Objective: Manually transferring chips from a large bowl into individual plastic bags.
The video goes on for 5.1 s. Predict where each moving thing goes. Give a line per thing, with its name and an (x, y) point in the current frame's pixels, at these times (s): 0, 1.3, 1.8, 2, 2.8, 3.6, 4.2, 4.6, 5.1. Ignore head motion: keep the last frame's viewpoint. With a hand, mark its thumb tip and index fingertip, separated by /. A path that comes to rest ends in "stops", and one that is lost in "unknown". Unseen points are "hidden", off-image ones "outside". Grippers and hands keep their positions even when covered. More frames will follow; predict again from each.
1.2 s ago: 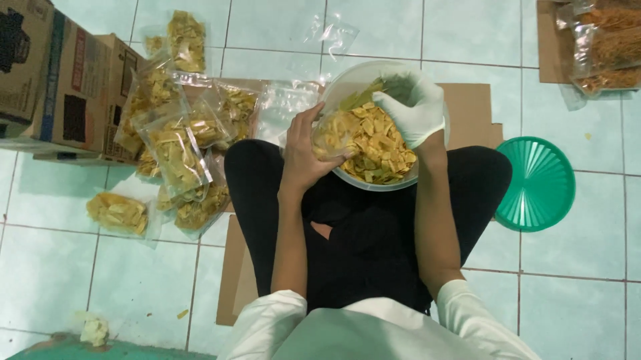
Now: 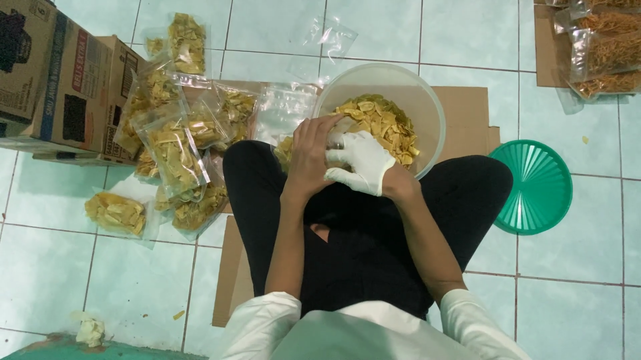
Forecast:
clear plastic bag of yellow chips: (306, 148) (326, 142) (328, 142) (328, 140) (329, 142) (327, 142) (317, 145) (314, 145) (326, 140)
left hand: (360, 165)/(343, 114) (352, 159)/(328, 109) (351, 158)/(328, 110) (351, 155)/(328, 109) (351, 157)/(328, 111) (357, 158)/(332, 109) (354, 160)/(336, 113) (353, 165)/(341, 114) (353, 155)/(329, 109)
right hand: (328, 175)/(323, 162) (359, 181)/(356, 163) (364, 145)/(357, 134) (368, 159)/(361, 131) (375, 176)/(378, 167) (368, 120)/(379, 103) (352, 151)/(344, 152) (338, 158)/(339, 161) (372, 115)/(362, 102)

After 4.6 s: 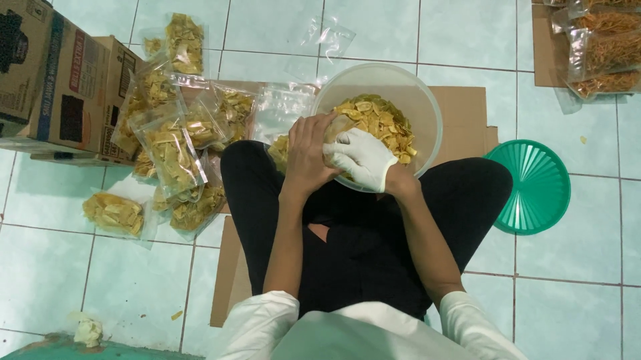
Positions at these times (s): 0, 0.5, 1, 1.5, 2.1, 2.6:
clear plastic bag of yellow chips: (311, 144) (323, 139) (323, 141) stops
left hand: (350, 164)/(338, 112) (350, 154)/(325, 108) stops
right hand: (334, 157)/(336, 160) (368, 113)/(358, 101) (344, 177)/(346, 166) (348, 155)/(346, 151) (364, 117)/(365, 101) (350, 145)/(335, 127)

